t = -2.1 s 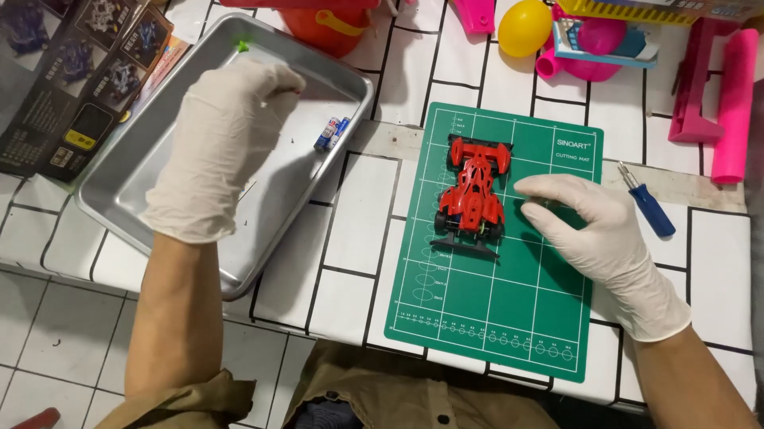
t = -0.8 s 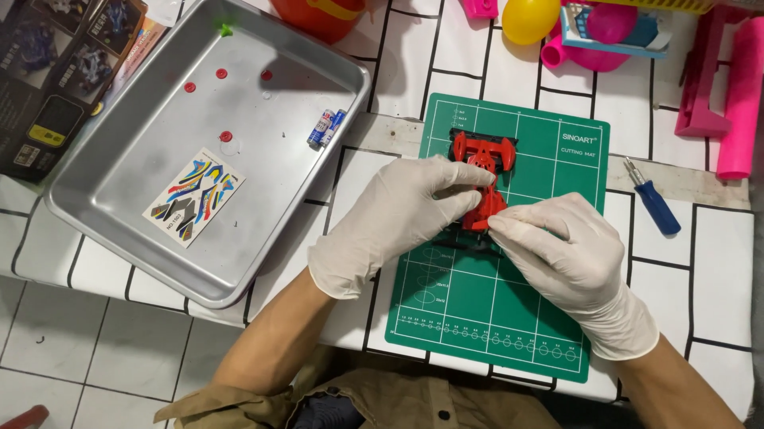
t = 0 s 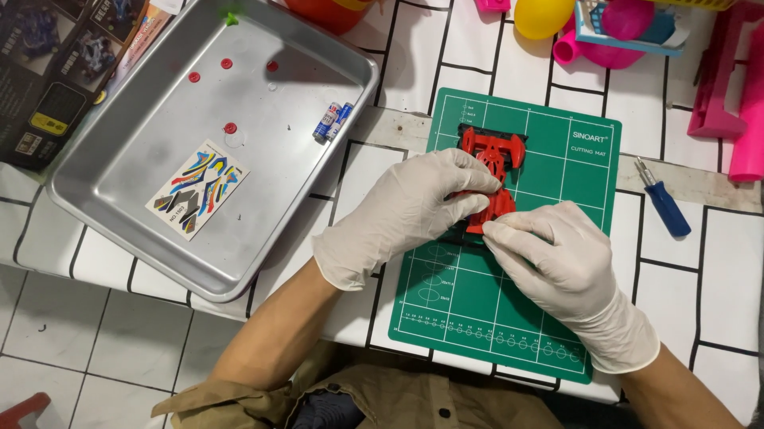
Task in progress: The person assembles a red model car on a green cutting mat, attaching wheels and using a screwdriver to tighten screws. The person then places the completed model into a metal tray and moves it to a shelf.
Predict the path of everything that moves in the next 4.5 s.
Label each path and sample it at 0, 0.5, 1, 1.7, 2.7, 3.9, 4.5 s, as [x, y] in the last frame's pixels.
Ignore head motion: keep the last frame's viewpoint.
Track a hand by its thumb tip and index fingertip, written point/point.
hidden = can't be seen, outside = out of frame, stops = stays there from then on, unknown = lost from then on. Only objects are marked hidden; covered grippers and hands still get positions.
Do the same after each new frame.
small red roller wheel: [229, 127] [229, 127] [229, 127] [229, 127] hidden hidden [521, 232]
left hand: [484, 206]/[496, 190] [492, 207]/[494, 194] [490, 205]/[491, 199] [490, 206]/[490, 200] [225, 128]/[235, 110] [493, 224]/[514, 180] [517, 228]/[532, 193]
right hand: [486, 230]/[489, 230] [485, 233]/[486, 231] [482, 234]/[485, 230] [487, 232]/[485, 228] [537, 200]/[535, 198] [501, 237]/[530, 218] [514, 227]/[527, 221]

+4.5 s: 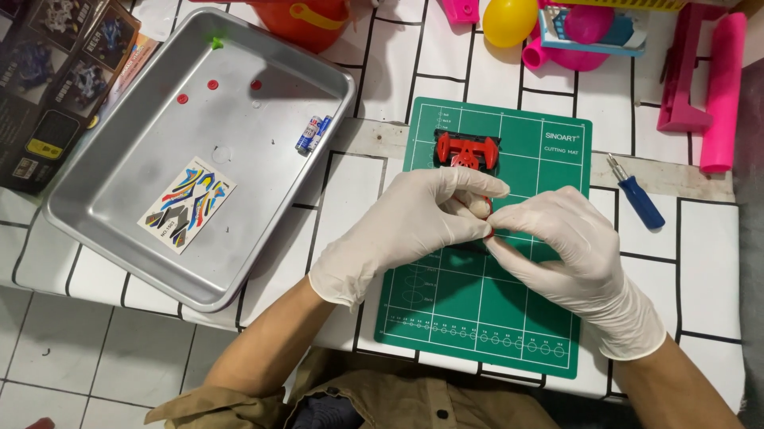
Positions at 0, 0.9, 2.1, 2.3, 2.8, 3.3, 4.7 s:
red model car: [466, 161] [464, 192] [464, 193] stops
small red roller wheel: [491, 231] [485, 254] stops
small red roller wheel: [255, 85] [255, 85] [255, 85] [258, 90] [265, 104] [271, 117] [516, 162]
left hand: [489, 228]/[503, 193] [471, 207]/[473, 177] [248, 92]/[258, 71] [254, 91]/[263, 76] [241, 102]/[262, 89] [262, 122]/[264, 117] [482, 169]/[490, 118]
right hand: [487, 227]/[496, 220] [488, 256]/[487, 248] [517, 231]/[518, 212] [518, 231]/[518, 211] [516, 228]/[516, 205] [518, 222]/[516, 200] [515, 168]/[532, 135]

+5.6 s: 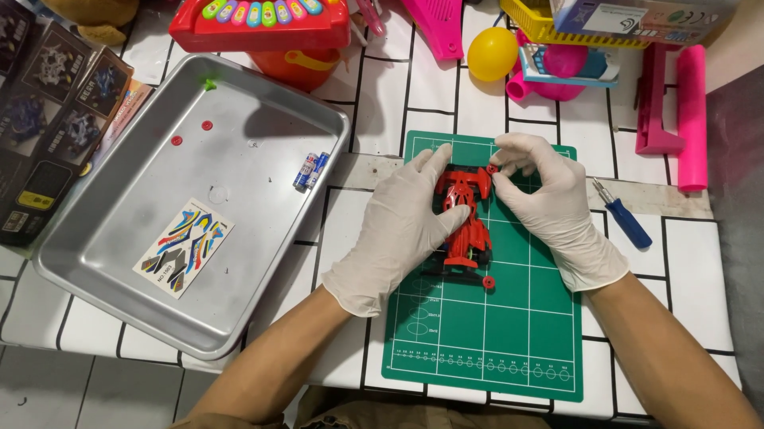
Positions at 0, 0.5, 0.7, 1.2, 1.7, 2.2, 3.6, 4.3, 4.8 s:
small red roller wheel: [207, 125] [207, 125] [207, 125] [207, 125] [294, 181] [401, 249] [419, 275] stops
left hand: [466, 209]/[447, 140] [467, 210]/[445, 141] [431, 191]/[422, 141] [207, 128]/[214, 111] [211, 131]/[216, 113] [399, 248]/[414, 207] [407, 275]/[423, 231] stops
right hand: [497, 174]/[497, 142] [496, 178]/[497, 145] [510, 173]/[507, 142] [518, 167]/[517, 141] [515, 169]/[510, 144] [501, 207]/[502, 198] [419, 265]/[416, 259] stops

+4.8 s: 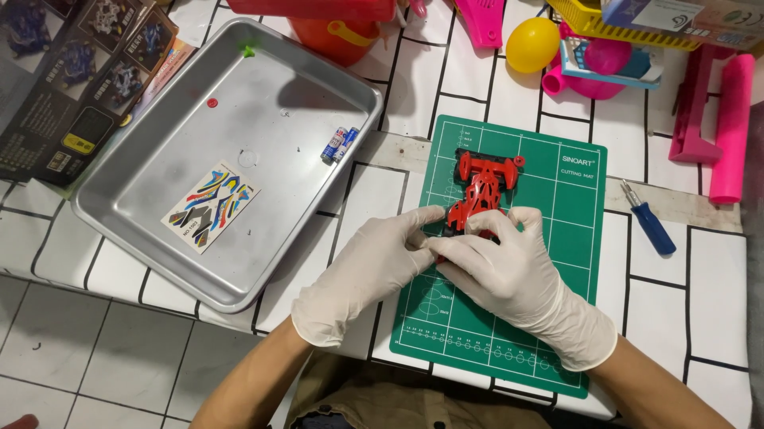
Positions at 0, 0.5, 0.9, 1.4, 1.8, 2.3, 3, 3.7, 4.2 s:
red model car: [480, 198] [480, 198] [480, 198] [480, 198] [480, 198] [480, 198] [481, 209] stops
small red roller wheel: [211, 102] hidden hidden hidden hidden hidden [458, 148] [456, 153] [455, 156]
left hand: [430, 251]/[444, 212] [269, 117]/[276, 80] [213, 108]/[217, 91] [278, 113]/[283, 81] [468, 225]/[472, 198] [470, 208]/[469, 174] [473, 216]/[444, 142] [473, 217]/[438, 135] [475, 218]/[439, 135]
right hand: [435, 246]/[432, 241] [437, 253]/[435, 240] [449, 245]/[449, 236] [495, 211]/[506, 193] [475, 226]/[496, 211] [488, 215]/[489, 205] [465, 149]/[437, 111] [469, 150]/[422, 102] [468, 153]/[421, 106]

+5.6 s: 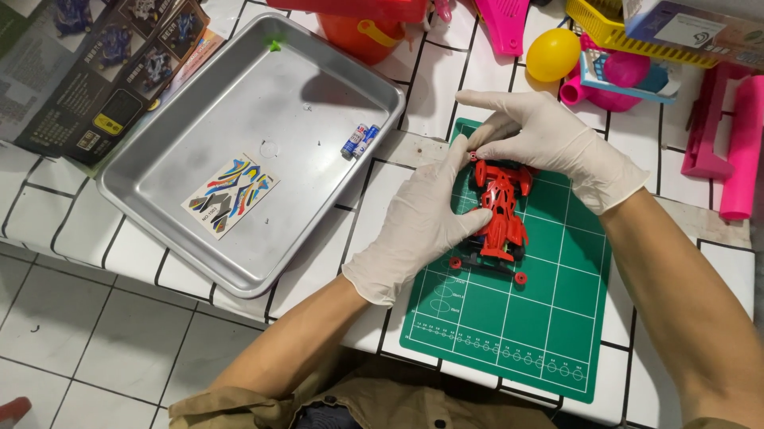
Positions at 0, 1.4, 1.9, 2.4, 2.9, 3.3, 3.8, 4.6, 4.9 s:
left hand: [493, 212]/[466, 132] [474, 157]/[475, 144] [478, 157]/[475, 147] [475, 160]/[472, 141] [473, 160]/[482, 139] [472, 161]/[485, 145] [474, 161]/[486, 147] [336, 142]/[340, 118] [313, 142]/[310, 141]
right hand: [481, 158]/[452, 93] [484, 159]/[461, 96] [484, 164]/[465, 104] [487, 159]/[469, 114] [516, 170]/[500, 143] [514, 187]/[502, 171] [511, 189]/[502, 174] [610, 206]/[611, 174] [658, 238]/[679, 207]

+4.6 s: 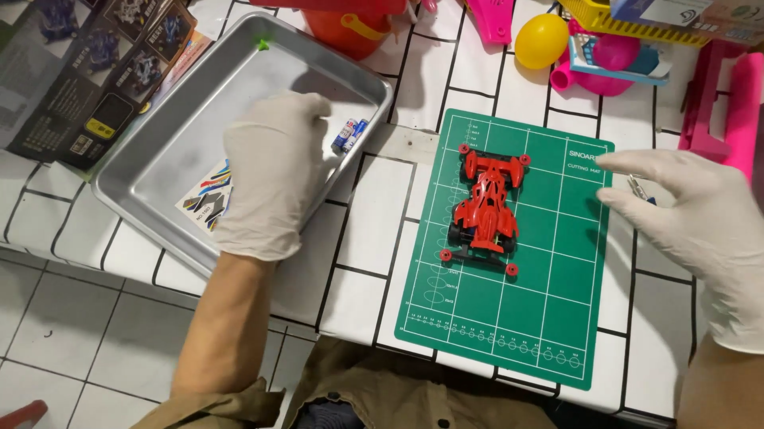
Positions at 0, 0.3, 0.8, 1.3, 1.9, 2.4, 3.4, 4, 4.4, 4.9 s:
blue-handled screwdriver: [640, 194] [640, 194] [671, 205] [744, 138] [664, 78] [647, 114] [627, 118] [647, 98] [659, 90] [670, 40]
tiny dark screw: hidden hidden hidden hidden hidden hidden [503, 182] [514, 195] [520, 200] [542, 169]
left hand: [324, 139]/[327, 114] [304, 140]/[301, 139] [344, 121]/[351, 121] [488, 159]/[500, 146] [487, 165]/[499, 152] [501, 178]/[509, 142] [506, 181]/[517, 145] [505, 195]/[528, 153] [515, 199]/[533, 156] [498, 181]/[518, 141]
right hand: [601, 192]/[601, 159] [654, 223]/[675, 191] [654, 230]/[657, 207] [642, 202]/[640, 177] [602, 196]/[611, 171] [588, 213]/[600, 190] [586, 210]/[600, 196] [593, 214]/[633, 185] [597, 211]/[642, 177] [625, 176]/[673, 145]

